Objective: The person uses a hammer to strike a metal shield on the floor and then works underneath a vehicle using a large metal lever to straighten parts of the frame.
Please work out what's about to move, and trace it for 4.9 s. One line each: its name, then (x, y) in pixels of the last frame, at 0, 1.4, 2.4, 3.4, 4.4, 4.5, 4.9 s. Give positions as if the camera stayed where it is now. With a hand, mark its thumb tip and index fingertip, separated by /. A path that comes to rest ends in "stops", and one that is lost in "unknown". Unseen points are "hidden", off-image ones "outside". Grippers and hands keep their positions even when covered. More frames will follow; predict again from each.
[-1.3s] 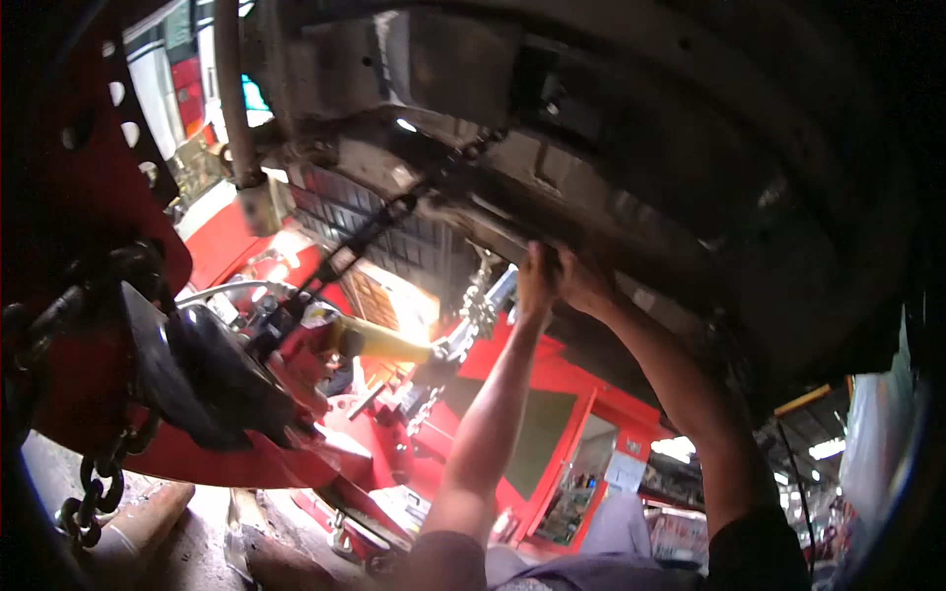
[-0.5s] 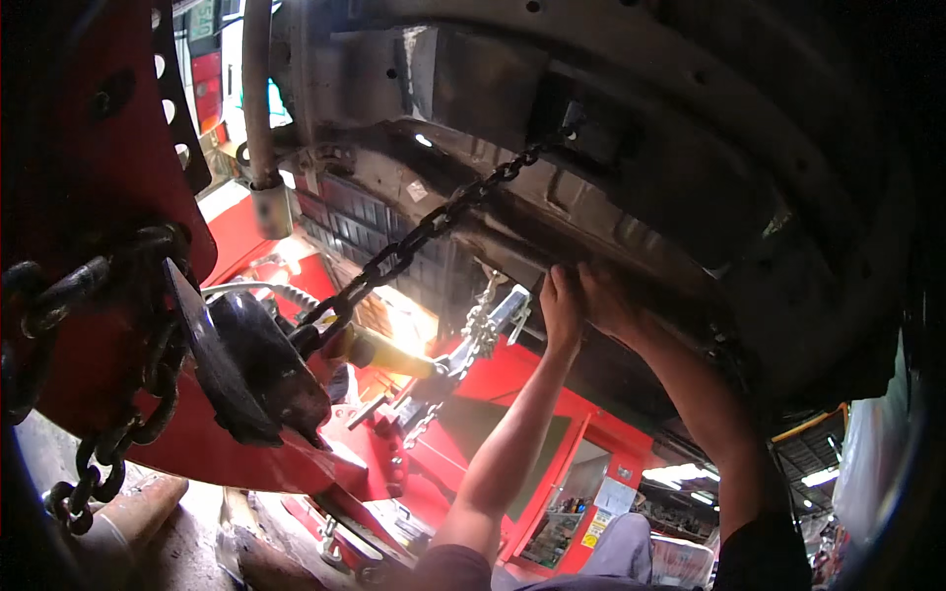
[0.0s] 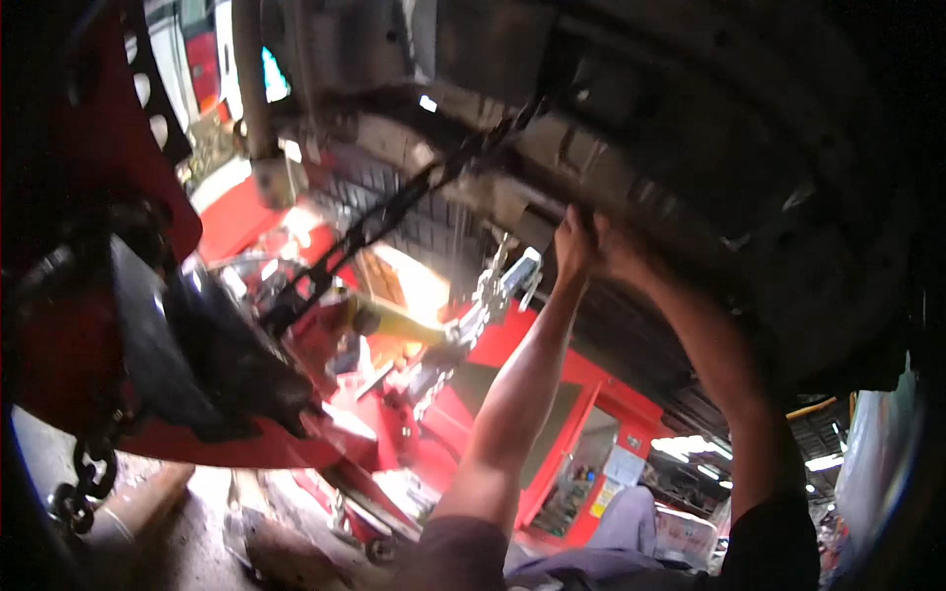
ball-peen hammer: (517, 189) (551, 212) (611, 214) (467, 181) (448, 242) (511, 227) (568, 272)
left hand: (578, 203)/(593, 220) (607, 234)/(619, 242) (664, 254)/(667, 269) (531, 199)/(550, 197) (550, 250)/(558, 248) (605, 248)/(605, 253) (636, 290)/(643, 291)
right hand: (587, 241)/(592, 227) (618, 274)/(622, 250) (663, 278)/(667, 271) (559, 214)/(566, 198) (547, 259)/(557, 245) (594, 258)/(602, 239) (644, 298)/(654, 278)

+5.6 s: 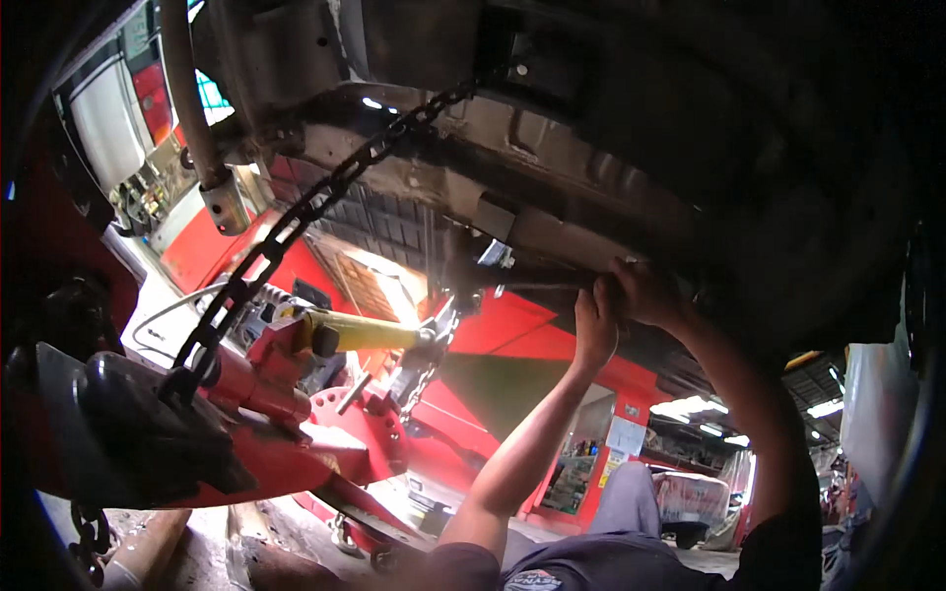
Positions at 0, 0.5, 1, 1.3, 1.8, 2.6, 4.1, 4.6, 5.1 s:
ball-peen hammer: (525, 278) (546, 234) (569, 206) (539, 255) (515, 307) (512, 243) (478, 204) (467, 203) (490, 204)
left hand: (601, 280)/(611, 284) (612, 242)/(626, 255) (638, 239)/(639, 247) (611, 277)/(618, 281) (565, 336)/(545, 325) (540, 276)/(518, 263) (496, 287)/(474, 255) stops
right hand: (612, 281)/(620, 262) (630, 253)/(639, 246) (638, 256)/(642, 241) (619, 287)/(626, 272) (563, 371)/(567, 360) (529, 347)/(527, 340) (478, 228)/(473, 246) (472, 230)/(470, 251) (479, 237)/(477, 253)

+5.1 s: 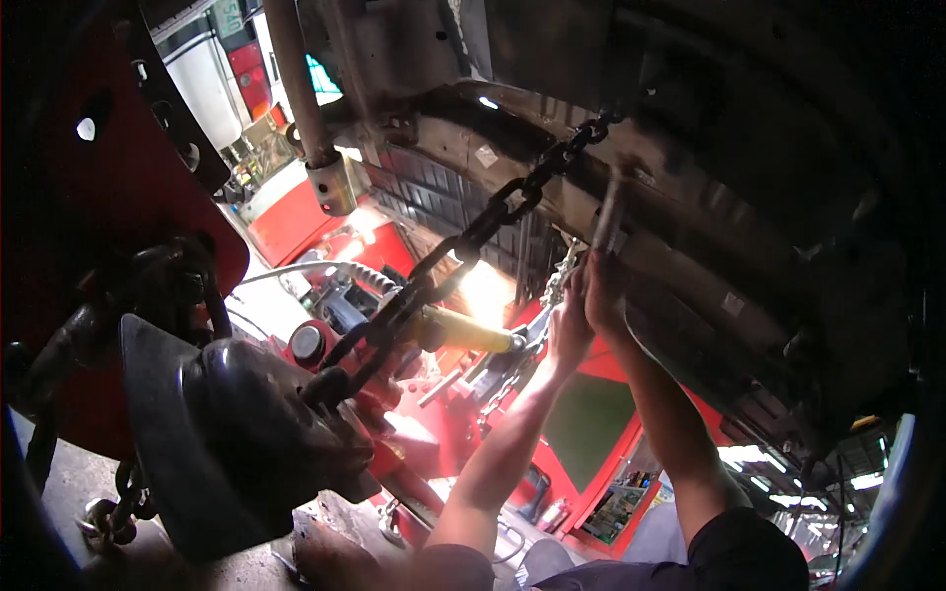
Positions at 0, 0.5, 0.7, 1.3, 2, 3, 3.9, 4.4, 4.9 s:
ball-peen hammer: (608, 222) (589, 221) (594, 228) (599, 215) (604, 225) (574, 207) (605, 223) (579, 221) (578, 212)
left hand: (599, 307)/(582, 272) (578, 307)/(563, 280) (587, 315)/(569, 288) (593, 299)/(578, 262) (583, 309)/(570, 273) (574, 298)/(560, 268) (579, 304)/(573, 267) (574, 296)/(561, 267) (583, 301)/(567, 270)
right hand: (594, 254)/(589, 268) (574, 253)/(565, 269) (584, 256)/(575, 272) (594, 239)/(585, 257) (586, 257)/(577, 275) (565, 234)/(565, 253) (589, 257)/(580, 272) (564, 246)/(563, 261) (569, 233)/(567, 256)

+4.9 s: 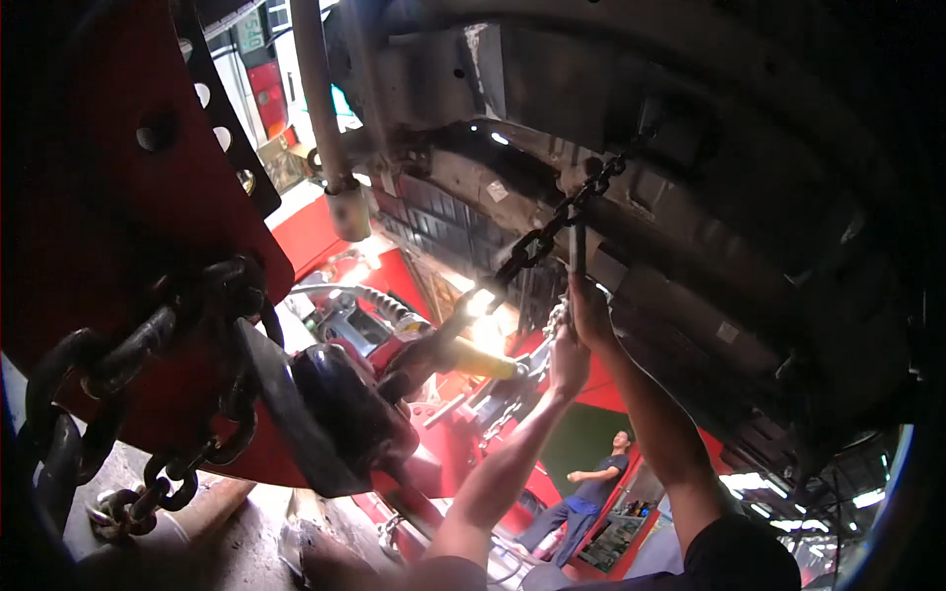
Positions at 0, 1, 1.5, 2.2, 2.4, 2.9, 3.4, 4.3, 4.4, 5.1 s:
ball-peen hammer: (576, 248) (655, 346) (594, 364) (553, 327) (541, 314) (537, 322) (529, 321) (487, 300) (492, 308) (552, 277)
left hand: (580, 333)/(566, 304) (651, 414)/(656, 415) (632, 369)/(621, 368) (576, 324)/(557, 315) (579, 343)/(564, 336) (571, 349)/(559, 352) (580, 360)/(563, 358) (570, 334)/(559, 320) (579, 335)/(568, 323) (594, 319)/(579, 307)
right hand: (568, 268)/(566, 290) (641, 378)/(639, 385) (637, 403)/(641, 394) (601, 396)/(603, 390) (585, 391)/(582, 390) (576, 389)/(572, 382) (574, 384)/(573, 377) (555, 354)/(554, 332) (561, 355)/(561, 335) (585, 338)/(591, 330)

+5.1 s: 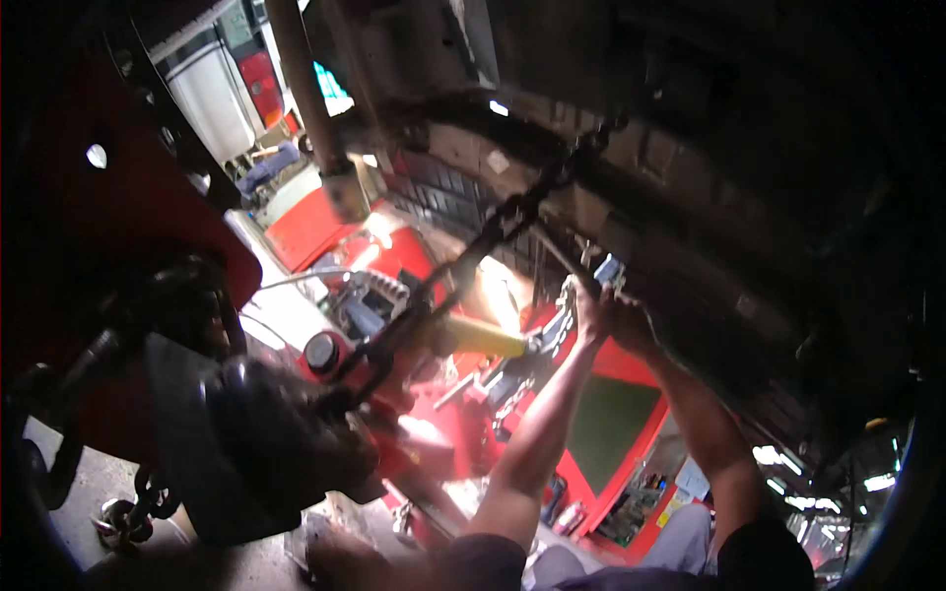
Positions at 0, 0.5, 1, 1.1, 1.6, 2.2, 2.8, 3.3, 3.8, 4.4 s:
ball-peen hammer: (556, 248) (513, 255) (516, 268) (540, 251) (526, 267) (597, 282) (615, 379) (643, 406) (668, 412) (636, 421)
left hand: (601, 290)/(586, 278) (596, 288)/(581, 272) (609, 301)/(591, 287) (605, 280)/(587, 270) (596, 293)/(572, 282) (637, 338)/(616, 329) (632, 401)/(628, 400) (659, 429)/(657, 433) (680, 437)/(676, 440) (653, 428)/(641, 424)
right hand: (592, 311)/(599, 303) (584, 312)/(581, 297) (600, 319)/(599, 303) (597, 310)/(597, 301) (594, 319)/(593, 305) (626, 362)/(628, 357) (619, 462)/(624, 468) (639, 486)/(638, 491) (651, 486)/(637, 493) (642, 489)/(640, 492)

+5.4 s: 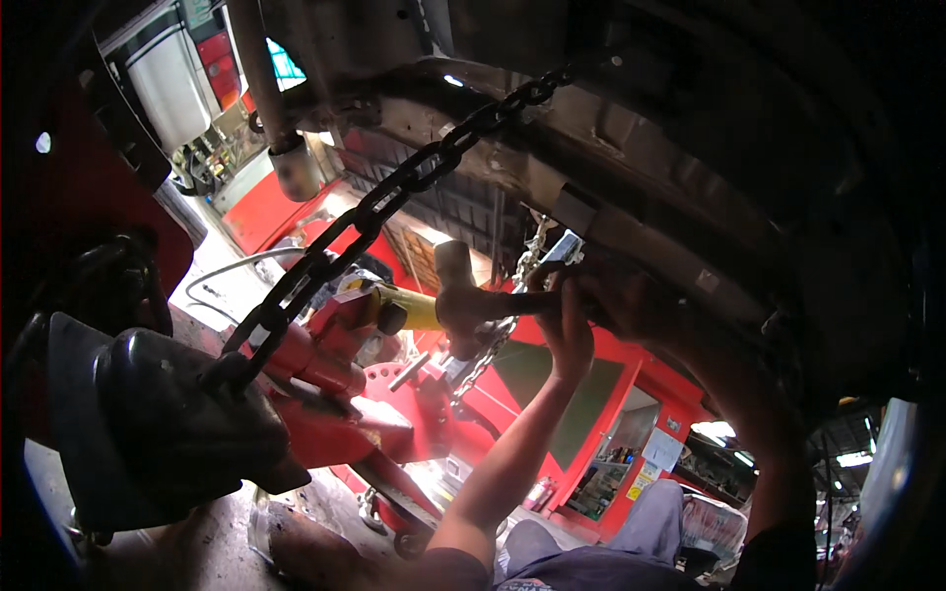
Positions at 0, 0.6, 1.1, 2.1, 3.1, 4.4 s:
ball-peen hammer: (520, 304) (526, 294) (541, 267) (555, 279) (520, 290) (444, 251)
left hand: (572, 285)/(560, 266) (653, 350)/(649, 354) (683, 390)/(675, 400) (347, 514)/(387, 494) (361, 464)/(367, 433) (253, 533)/(274, 516)
right hand: (582, 311)/(586, 285) (594, 281)/(593, 250) (593, 264)/(609, 241) (613, 290)/(627, 266) (586, 290)/(584, 258) (517, 259)/(531, 238)

